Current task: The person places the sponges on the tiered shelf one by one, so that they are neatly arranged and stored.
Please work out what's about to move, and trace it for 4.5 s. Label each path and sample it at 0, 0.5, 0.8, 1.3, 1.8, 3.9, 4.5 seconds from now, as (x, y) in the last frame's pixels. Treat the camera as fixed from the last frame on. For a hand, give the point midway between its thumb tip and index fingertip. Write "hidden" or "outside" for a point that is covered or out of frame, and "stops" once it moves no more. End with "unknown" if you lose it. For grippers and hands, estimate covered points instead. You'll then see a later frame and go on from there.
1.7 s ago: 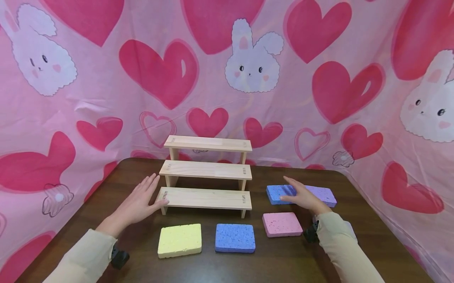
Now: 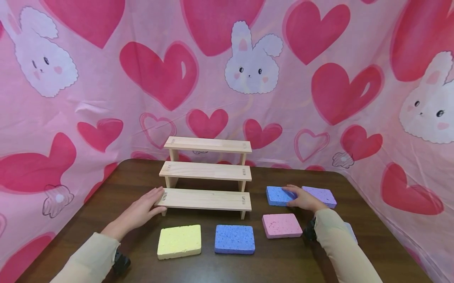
blue sponge: (283, 195) (283, 195) (284, 195) (286, 194) (287, 189) (267, 155) (250, 150)
right hand: (285, 198) (286, 198) (286, 198) (288, 197) (290, 191) (272, 156) (254, 150)

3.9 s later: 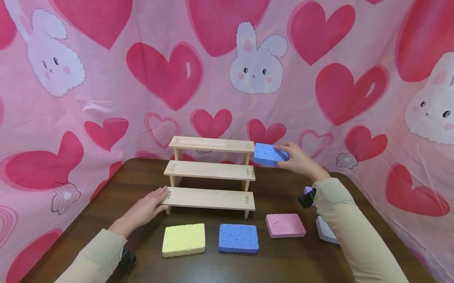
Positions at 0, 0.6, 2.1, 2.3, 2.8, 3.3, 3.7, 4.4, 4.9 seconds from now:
blue sponge: (271, 155) (254, 149) (222, 145) (218, 145) (213, 146) (210, 144) (208, 144) (201, 140) (199, 139)
right hand: (276, 156) (258, 150) (225, 146) (221, 146) (217, 146) (213, 146) (213, 145) (210, 144) (208, 143)

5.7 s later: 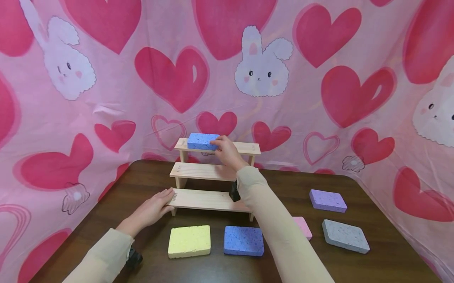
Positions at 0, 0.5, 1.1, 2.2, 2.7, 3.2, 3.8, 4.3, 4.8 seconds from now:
right hand: (212, 146) (212, 146) (219, 145) (246, 147) (265, 150) (282, 154) (303, 163) (316, 169) (325, 177)

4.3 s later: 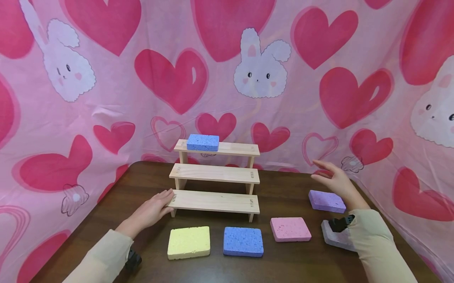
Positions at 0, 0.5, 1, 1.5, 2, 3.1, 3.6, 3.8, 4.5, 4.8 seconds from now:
purple sponge: (327, 200) (327, 200) (327, 200) (327, 200) (329, 202) (325, 203) (325, 202) (325, 200) (322, 192) (321, 190)
right hand: (315, 169) (324, 177) (332, 187) (333, 195) (333, 199) (330, 206) (331, 205) (331, 204) (328, 195) (327, 192)

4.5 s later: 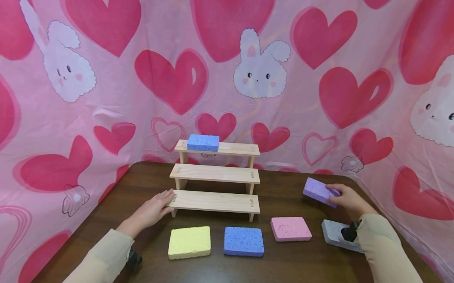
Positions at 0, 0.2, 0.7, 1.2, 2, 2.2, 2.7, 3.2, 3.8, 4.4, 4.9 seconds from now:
purple sponge: (321, 192) (320, 190) (316, 184) (311, 179) (300, 171) (296, 169) (285, 165) (275, 160) (268, 156) (256, 151) (249, 150)
right hand: (328, 195) (327, 192) (324, 186) (319, 181) (308, 173) (304, 171) (293, 167) (281, 161) (273, 156) (261, 151) (254, 150)

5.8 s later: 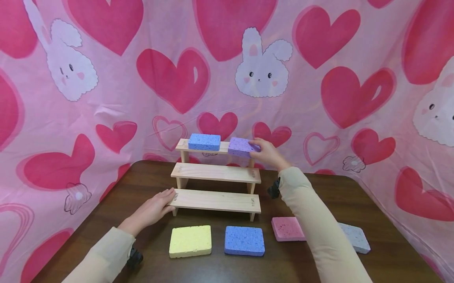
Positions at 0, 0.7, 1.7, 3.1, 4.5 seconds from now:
right hand: (249, 147) (248, 146) (246, 145) (255, 145) (272, 173)

